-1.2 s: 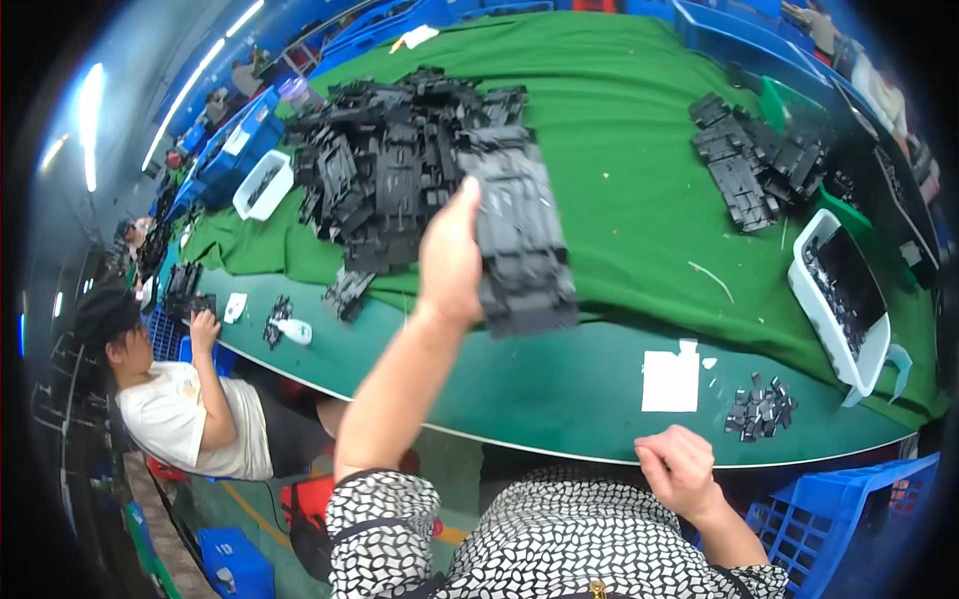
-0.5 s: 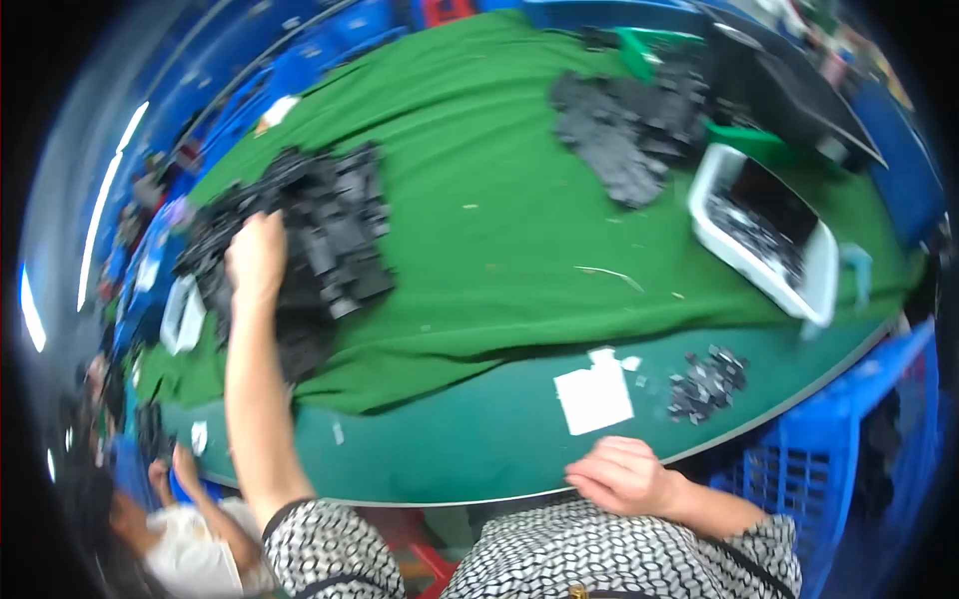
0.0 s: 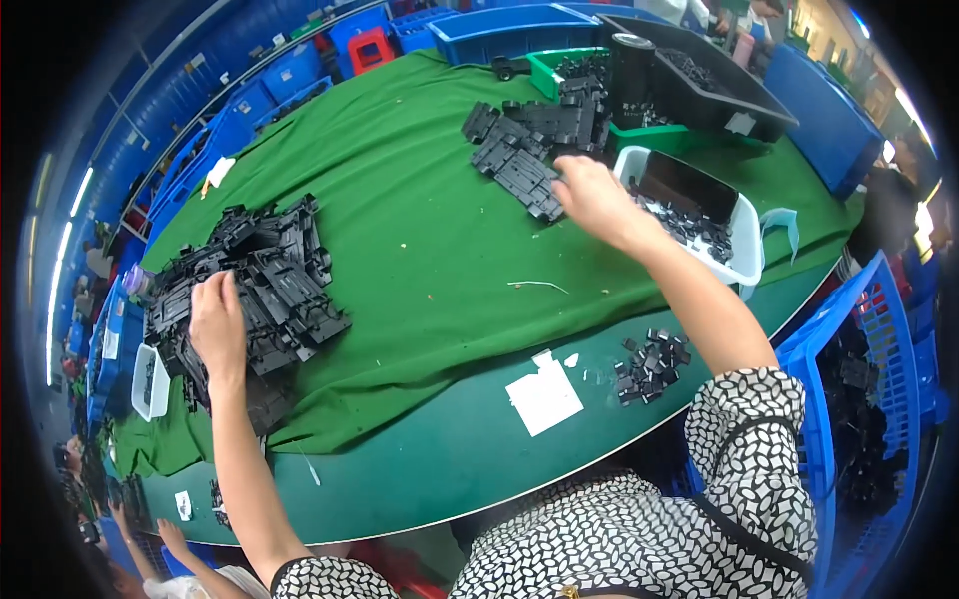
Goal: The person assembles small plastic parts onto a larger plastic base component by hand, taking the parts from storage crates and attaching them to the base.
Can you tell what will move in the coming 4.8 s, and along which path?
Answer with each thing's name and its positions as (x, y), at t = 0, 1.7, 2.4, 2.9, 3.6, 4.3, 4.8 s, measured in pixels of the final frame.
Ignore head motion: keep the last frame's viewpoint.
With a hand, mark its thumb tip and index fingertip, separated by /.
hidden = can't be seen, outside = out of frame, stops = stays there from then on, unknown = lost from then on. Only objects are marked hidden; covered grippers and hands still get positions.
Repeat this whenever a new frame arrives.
black plastic car chassis: (523, 172) (481, 400) (430, 396) (435, 403) (447, 399) stops
small black plastic tab: hidden hidden (626, 343) (620, 332) (572, 357) (546, 380) (557, 393)
left hand: (226, 281)/(221, 279) (418, 393)/(518, 368) (383, 398)/(435, 356) (376, 406)/(438, 362) stops
right hand: (560, 191)/(561, 180) (580, 316)/(566, 305) (635, 346)/(637, 337) (625, 342)/(626, 332) (581, 351)/(573, 344) (562, 379)/(557, 371) (570, 392)/(570, 387)

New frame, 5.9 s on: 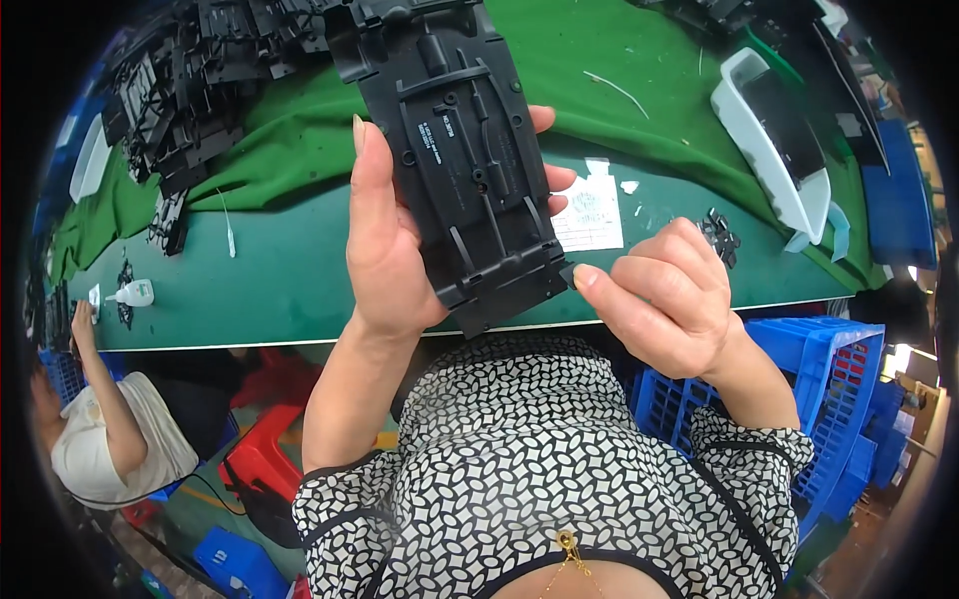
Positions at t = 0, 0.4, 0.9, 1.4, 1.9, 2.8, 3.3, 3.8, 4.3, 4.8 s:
black plastic car chassis: (462, 157) (464, 160) (463, 157) (407, 166) (377, 222) (402, 275) (401, 146) stops
small black plastic tab: (568, 274) (564, 271) (560, 266) (554, 271) (555, 244) (554, 247) hidden hidden hidden hidden
small black plastic tab: hidden hidden hidden hidden hidden hidden (718, 224) (711, 212) (637, 205) (578, 199)
left hand: (345, 128)/(499, 89) (346, 130)/(511, 95) (327, 169)/(525, 104) (271, 243)/(452, 102) (264, 393)/(459, 106) (297, 461)/(487, 151) (288, 142)/(387, 64) (298, 148)/(404, 77) (304, 152)/(408, 86) (301, 153)/(412, 88)
right hand: (604, 297)/(596, 275) (600, 294)/(593, 277) (597, 296)/(589, 277) (592, 300)/(586, 281) (582, 259)/(568, 275) (576, 263)/(561, 276) (728, 233)/(732, 222) (725, 216)/(714, 208) (644, 214)/(641, 188) (612, 219)/(600, 196)

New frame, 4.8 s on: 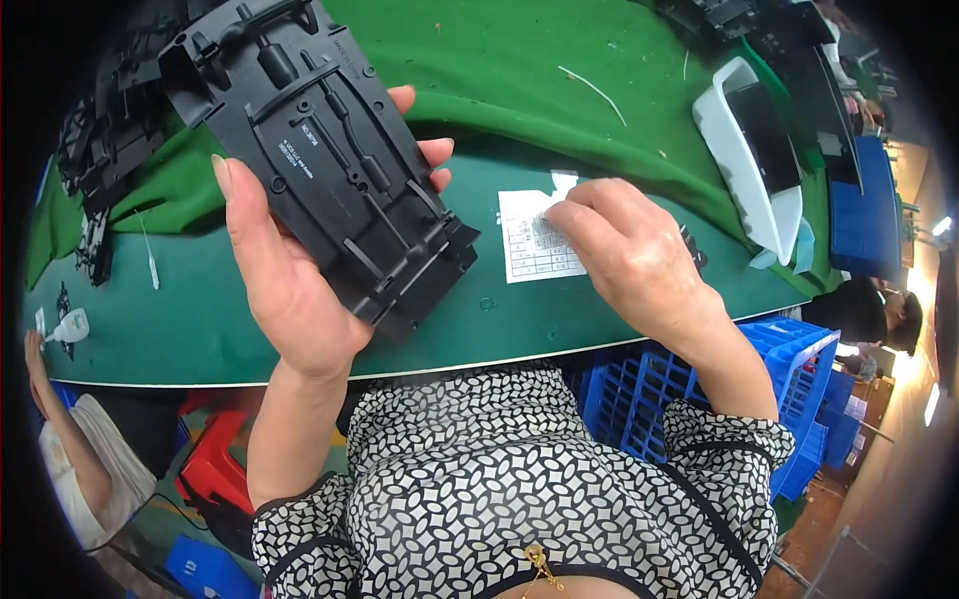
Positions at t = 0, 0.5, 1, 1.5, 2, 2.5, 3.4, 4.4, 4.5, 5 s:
black plastic car chassis: (330, 157) (335, 166) (329, 163) (324, 159) (343, 155) (410, 140) (441, 146) (350, 124) (377, 123) hidden
small black plastic tab: (542, 216) (540, 220) (562, 231) (568, 220) (563, 224) (490, 326) (432, 344) (422, 323) (437, 311) hidden
right hand: (580, 239)/(569, 214) (578, 229)/(567, 216) (586, 237)/(584, 228) (580, 222)/(584, 220) (582, 217)/(574, 217) (521, 330)/(515, 313) (476, 350)/(450, 355) (447, 327)/(441, 342) (458, 329)/(450, 338) (564, 265)/(553, 262)

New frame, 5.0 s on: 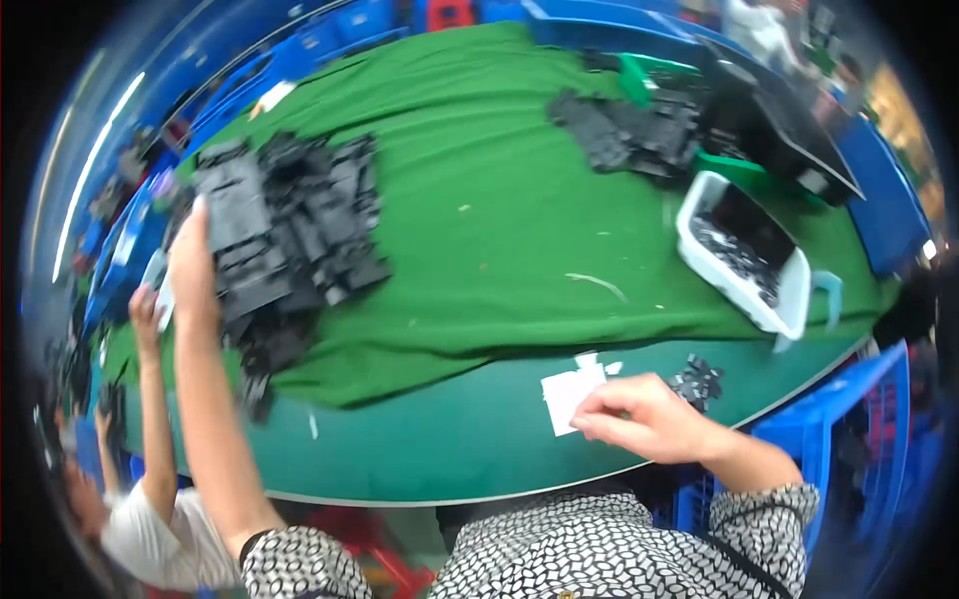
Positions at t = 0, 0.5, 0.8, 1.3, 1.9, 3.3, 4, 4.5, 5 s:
black plastic car chassis: (241, 228) (309, 252) stops
black plastic car chassis: (592, 132) (599, 128) (589, 117) (583, 291) (526, 411) (457, 390) stops
left hand: (200, 203)/(210, 202) (241, 198)/(243, 194) (224, 227)/(224, 206) (451, 267)/(474, 255) (485, 418)/(557, 407) (390, 369)/(479, 341) (392, 370)/(484, 341) (396, 368)/(492, 347) (386, 369)/(485, 336)
right hand: (584, 424)/(582, 422) (628, 143)/(634, 138) (623, 133)/(627, 122) (673, 275)/(707, 288) (649, 326)/(643, 345) (610, 396)/(603, 386) (606, 404)/(596, 395) (590, 394)/(593, 395) (585, 403)/(589, 405)

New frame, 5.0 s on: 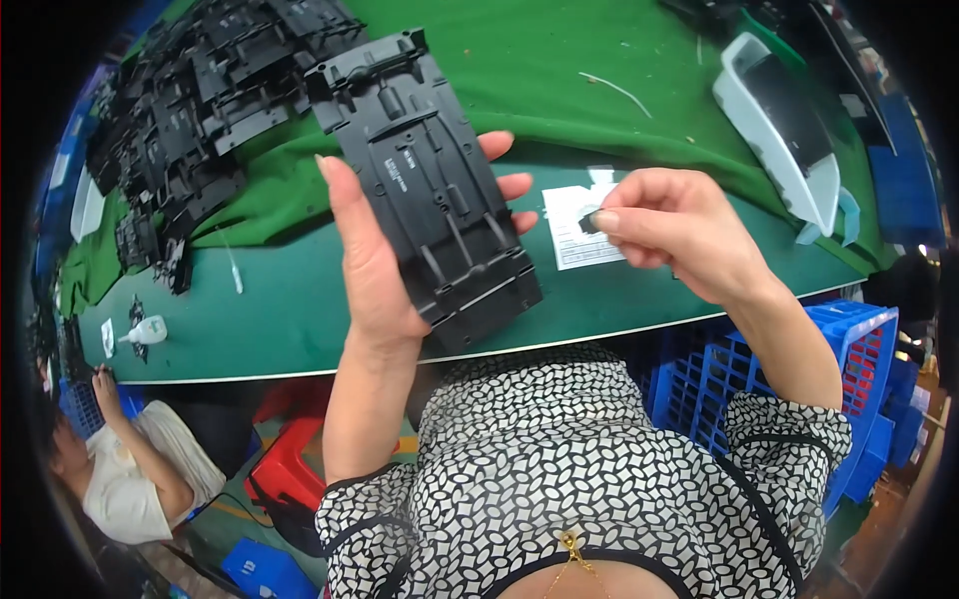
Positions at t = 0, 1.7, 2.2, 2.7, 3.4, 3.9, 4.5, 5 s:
black plastic car chassis: (427, 190) (386, 185) (413, 179) (649, 78) (743, 118) (704, 144) (685, 139) (687, 143)
small white glue bottle: (147, 331) (147, 331) (147, 331) (147, 331) (323, 206) (527, 218) stops
small black plastic tab: (589, 223) (551, 286) hidden hidden hidden hidden hidden hidden
left hand: (316, 169)/(463, 118) (249, 250)/(434, 114) (237, 269)/(433, 127) (164, 312)/(141, 346) (316, 237)/(294, 200) (491, 239)/(525, 196) (501, 235)/(529, 197) (502, 234)/(531, 196)
right hand: (602, 220)/(604, 226) (564, 305)/(562, 261) (557, 314)/(546, 311) (666, 260)/(646, 243) (742, 232)/(732, 220) (716, 259)/(709, 240) (708, 265)/(705, 240) (707, 269)/(705, 241)

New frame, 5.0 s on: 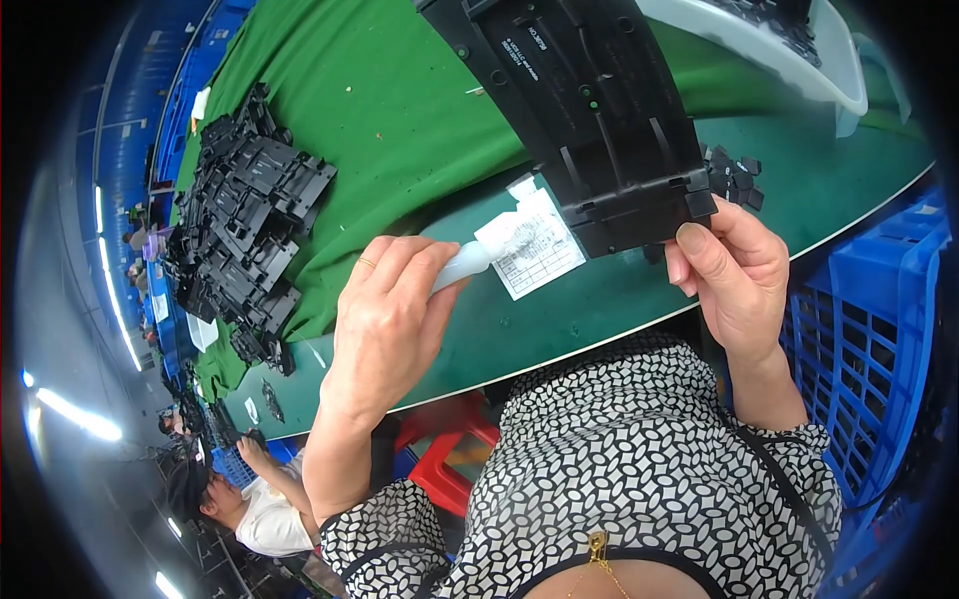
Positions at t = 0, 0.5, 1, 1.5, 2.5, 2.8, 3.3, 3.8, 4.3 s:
black plastic car chassis: (584, 97) (646, 68) (610, 19) (454, 122) (400, 267) (405, 267) (408, 267) (401, 268) (400, 269)
small white glue bottle: (465, 264) (492, 250) (321, 314) (309, 351) (282, 371) stops
left hand: (453, 286)/(450, 250) (508, 276)/(493, 234) (341, 324)/(326, 303) (320, 348)/(312, 349) (323, 282)/(400, 204) (333, 280)/(399, 208) (339, 283)/(401, 212) (341, 286)/(407, 218) (337, 286)/(416, 217)
right hand: (684, 237)/(672, 201) (722, 214)/(719, 212) (720, 183)/(704, 169) (585, 257)/(612, 269) (553, 356)/(542, 342) (725, 199)/(720, 179) (709, 198)/(703, 180) (721, 198)/(709, 183) (728, 185)/(718, 175)

